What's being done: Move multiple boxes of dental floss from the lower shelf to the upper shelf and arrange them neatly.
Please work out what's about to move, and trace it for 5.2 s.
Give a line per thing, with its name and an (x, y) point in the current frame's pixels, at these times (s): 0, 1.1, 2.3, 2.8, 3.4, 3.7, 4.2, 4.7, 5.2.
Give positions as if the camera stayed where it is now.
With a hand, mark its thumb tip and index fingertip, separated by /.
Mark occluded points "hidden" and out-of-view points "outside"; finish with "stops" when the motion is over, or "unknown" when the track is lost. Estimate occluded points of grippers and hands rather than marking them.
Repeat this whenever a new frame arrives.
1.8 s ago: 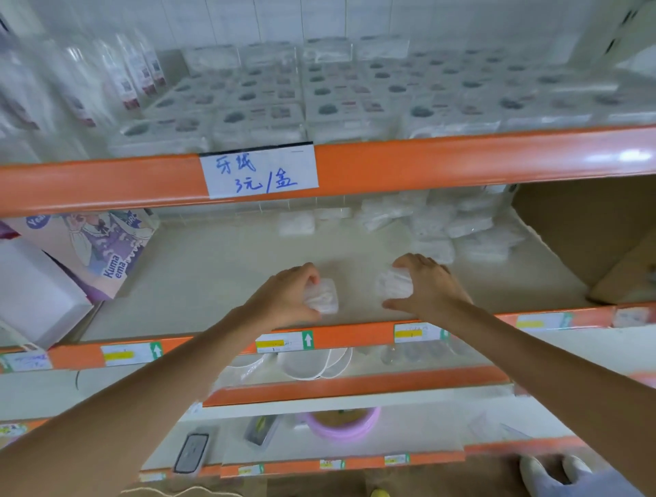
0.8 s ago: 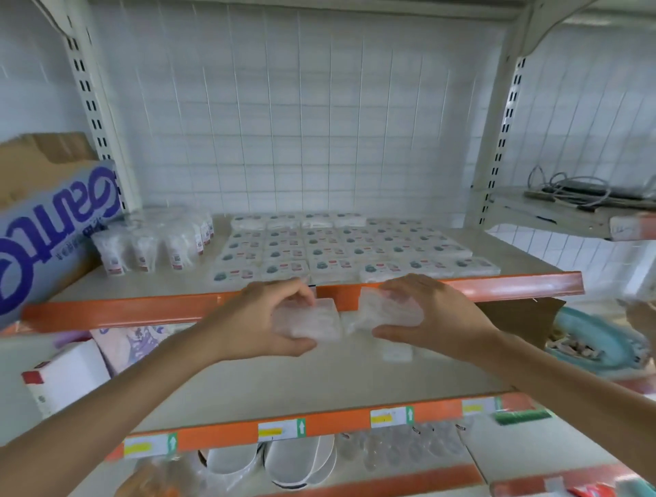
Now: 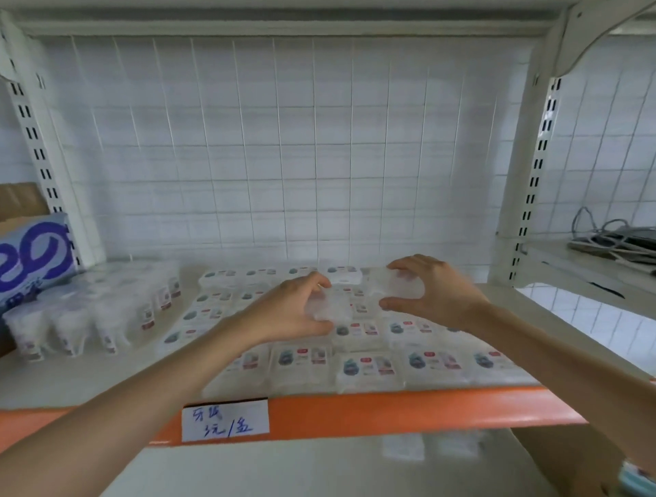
clear plastic dental floss box: (395, 284) (367, 262) (356, 266) (356, 270) (368, 261) (368, 268) (393, 253) (383, 271) (375, 270)
left hand: (336, 326)/(331, 283) (358, 262)/(357, 252) (343, 260)/(341, 269) (348, 258)/(341, 251) (357, 271)/(354, 257) (349, 270)/(355, 265) (345, 268)/(344, 262) (345, 276)/(344, 270) (345, 278)/(344, 268)
right hand: (379, 302)/(386, 266) (378, 245)/(378, 249) (368, 275)/(365, 256) (370, 263)/(366, 258) (368, 271)/(370, 260) (361, 282)/(371, 253) (380, 267)/(402, 238) (389, 278)/(386, 265) (377, 281)/(378, 263)

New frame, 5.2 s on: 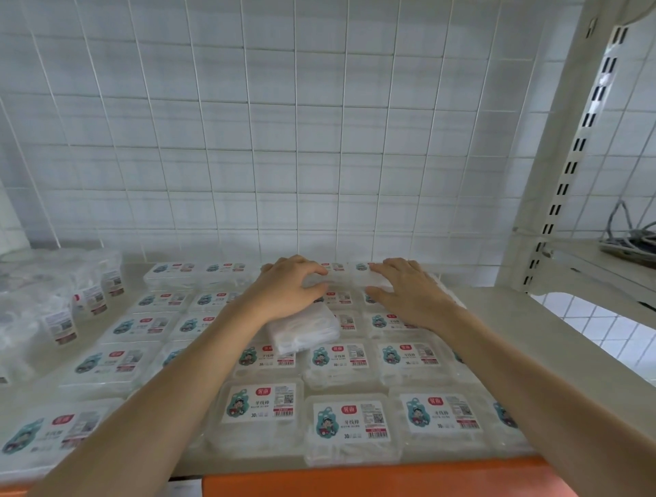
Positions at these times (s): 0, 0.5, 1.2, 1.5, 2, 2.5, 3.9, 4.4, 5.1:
clear plastic dental floss box: (303, 328) (303, 328) (345, 281) (341, 276) (346, 272) (339, 271) (355, 271) (341, 280) (414, 250)
left hand: (328, 281)/(328, 267) (310, 273)/(310, 267) (321, 258)/(324, 261) (325, 259)/(324, 257) (330, 262)/(328, 250) (317, 245)/(315, 271) (346, 282)/(338, 257) (322, 255)/(337, 260) (357, 297)/(355, 268)
right hand: (368, 285)/(371, 261) (326, 320)/(327, 292) (356, 301)/(362, 266) (352, 295)/(358, 254) (364, 266)/(360, 260) (361, 277)/(358, 256) (359, 272)/(363, 249) (350, 295)/(351, 260) (422, 257)/(422, 238)

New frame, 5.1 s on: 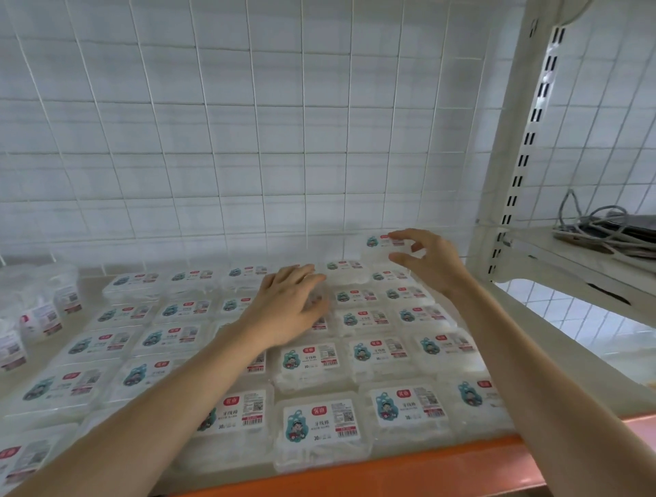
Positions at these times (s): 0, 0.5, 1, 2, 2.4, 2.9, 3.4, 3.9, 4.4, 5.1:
clear plastic dental floss box: (383, 247) (396, 268) stops
clear plastic dental floss box: hidden hidden hidden (374, 479) (374, 479) (374, 479) (374, 479) (374, 479) outside outside
clear plastic dental floss box: hidden hidden hidden hidden (406, 453) (406, 453) (406, 453) (406, 453) (397, 480) outside
left hand: (328, 297)/(326, 268) (327, 300)/(323, 270) (327, 300)/(322, 270) (287, 318)/(273, 272) (228, 464)/(212, 366) outside outside outside/(375, 454) outside/(336, 490) outside
right hand: (390, 253)/(390, 234) (407, 278)/(394, 259) (400, 280)/(393, 259) (328, 298)/(322, 267) (293, 418)/(301, 350) outside outside/(395, 481) (414, 461)/(406, 429) (392, 479)/(387, 455) outside

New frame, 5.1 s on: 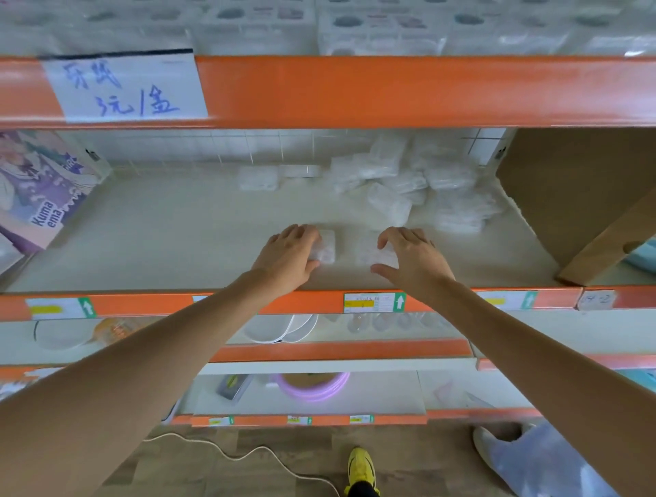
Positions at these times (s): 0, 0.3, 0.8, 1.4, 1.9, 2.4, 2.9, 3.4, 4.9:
clear plastic dental floss box: (318, 246) (306, 256) (240, 267) outside outside outside outside outside outside
clear plastic dental floss box: (381, 251) (375, 255) (341, 266) (299, 212) outside outside (341, 16) stops
left hand: (314, 261)/(312, 240) (307, 269)/(299, 238) (251, 288)/(246, 237) outside/(67, 159) outside outside outside outside outside
right hand: (374, 265)/(382, 245) (368, 266)/(380, 243) (330, 283)/(345, 246) (251, 267)/(285, 174) outside outside outside outside outside

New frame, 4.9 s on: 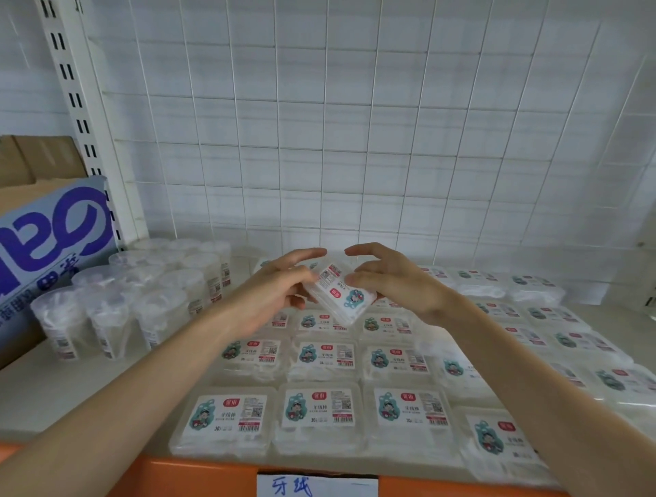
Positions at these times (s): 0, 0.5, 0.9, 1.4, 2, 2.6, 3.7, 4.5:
clear plastic dental floss box: (339, 291) (333, 279) (325, 291) (300, 287) (279, 288) hidden (264, 291) (264, 291)
clear plastic dental floss box: (435, 340) (435, 340) (435, 340) (435, 340) (435, 340) (435, 340) (381, 301) (352, 290)
left hand: (322, 278)/(333, 254) (324, 282)/(328, 263) (336, 284)/(338, 276) (308, 304)/(310, 272) (285, 298)/(285, 271) (312, 292)/(326, 269) (352, 296)/(350, 287) (305, 271)/(322, 294)
right hand: (345, 280)/(343, 253) (338, 289)/(344, 249) (335, 313)/(338, 270) (337, 293)/(343, 269) (339, 292)/(342, 272) (367, 240)/(366, 245) (378, 333)/(378, 275) (376, 303)/(372, 279)

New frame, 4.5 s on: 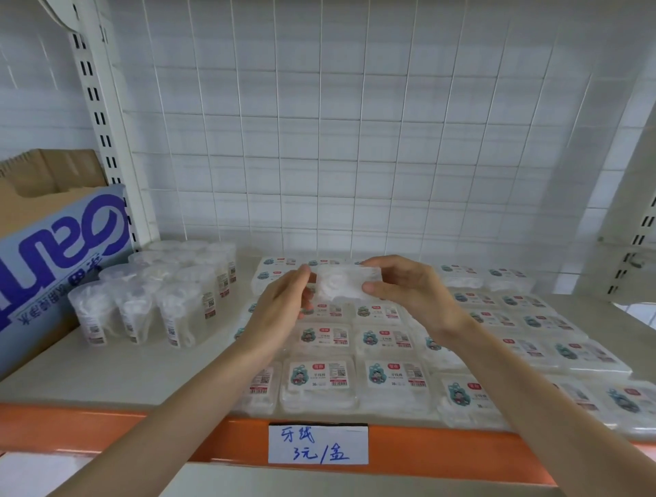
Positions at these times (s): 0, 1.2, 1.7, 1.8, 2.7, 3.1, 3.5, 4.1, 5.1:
clear plastic dental floss box: (346, 282) (348, 293) (339, 289) (331, 293) (340, 283) (324, 279) stops
left hand: (305, 264)/(319, 284) (346, 299)/(336, 276) (318, 282)/(325, 267) (309, 277)/(324, 271) (311, 295)/(301, 275) (304, 329)/(294, 312) (305, 327)/(294, 311) (322, 329)/(307, 299) outside
right hand: (366, 289)/(363, 270) (368, 291)/(361, 270) (356, 300)/(365, 257) (355, 305)/(360, 261) (355, 306)/(358, 277) (334, 293)/(338, 272) (338, 295)/(335, 278) (332, 314)/(340, 277) outside

